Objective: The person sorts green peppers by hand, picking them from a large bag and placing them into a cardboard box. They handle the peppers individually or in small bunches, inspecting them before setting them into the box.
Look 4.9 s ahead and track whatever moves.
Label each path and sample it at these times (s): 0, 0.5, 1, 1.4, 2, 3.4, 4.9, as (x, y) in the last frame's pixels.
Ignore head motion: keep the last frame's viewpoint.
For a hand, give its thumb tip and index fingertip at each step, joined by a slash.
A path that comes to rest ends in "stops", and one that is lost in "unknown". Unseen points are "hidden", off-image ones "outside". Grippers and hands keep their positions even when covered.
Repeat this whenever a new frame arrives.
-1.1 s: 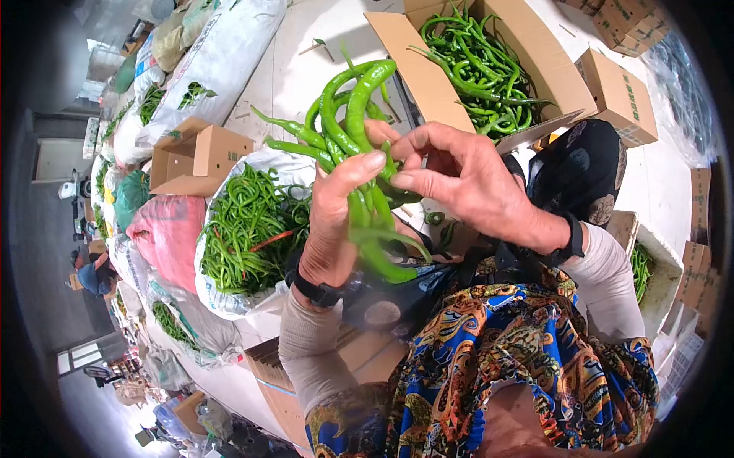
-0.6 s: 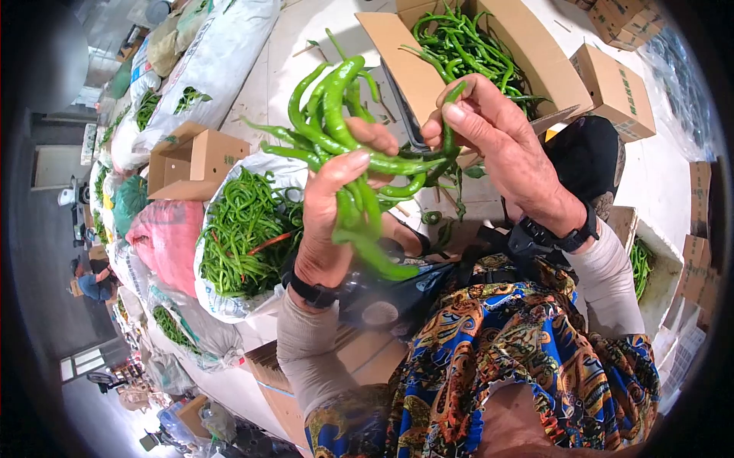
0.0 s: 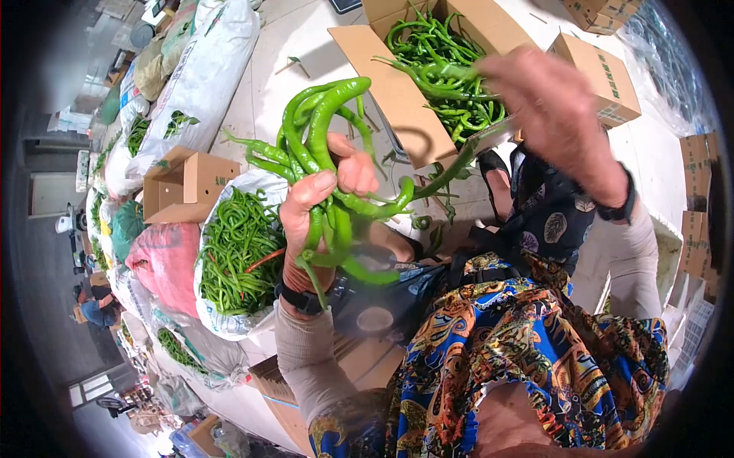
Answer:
bunch of long green peppers: (321, 166) (332, 169) (339, 164) (345, 171) (327, 182) (297, 174) (298, 160)
small handful of green peppers: (323, 112) (329, 102) (333, 95) (342, 118) (428, 55) (388, 193) (491, 53)
left hand: (322, 182)/(348, 144) (325, 178)/(356, 141) (347, 148)/(359, 123) (374, 151)/(376, 131) (326, 149)/(343, 125) (290, 144)/(309, 119) (333, 160)/(332, 117)
right hand: (495, 102)/(489, 79) (676, 188)/(675, 175) (397, 174)/(408, 136) (339, 124)/(358, 108) (440, 36)/(422, 33) (387, 232)/(375, 210) (494, 29)/(486, 25)

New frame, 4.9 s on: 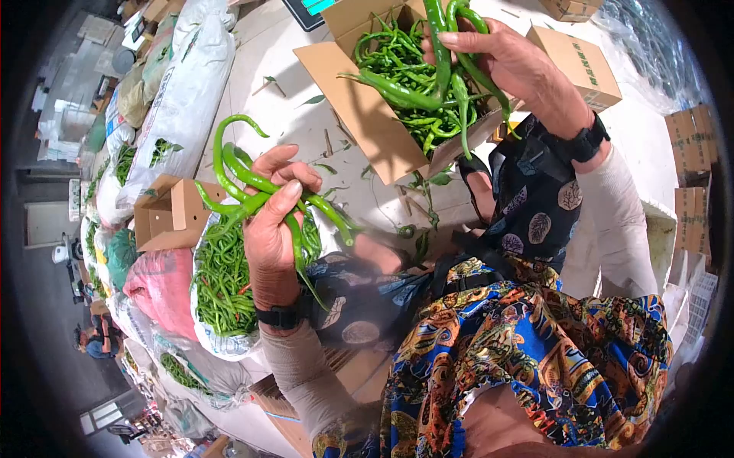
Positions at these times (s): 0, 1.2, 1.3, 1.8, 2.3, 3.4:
bunch of long green peppers: (262, 192) (267, 187) (260, 194) (347, 172) (381, 160) (318, 140)
small handful of green peppers: (454, 57) (411, 82) stops
curved light green pepper: (329, 213) (406, 190) (471, 169) (650, 229) hidden hidden
left hand: (294, 189)/(291, 147) (250, 165)/(272, 159) (255, 172)/(275, 173) (376, 188)/(379, 184) (425, 223)/(421, 200) (318, 127)/(328, 110)
right hand: (445, 35)/(438, 32) (420, 201)/(420, 206) (481, 171)/(477, 174) (640, 237)/(642, 243) (486, 151)/(462, 123) (357, 183)/(334, 139)

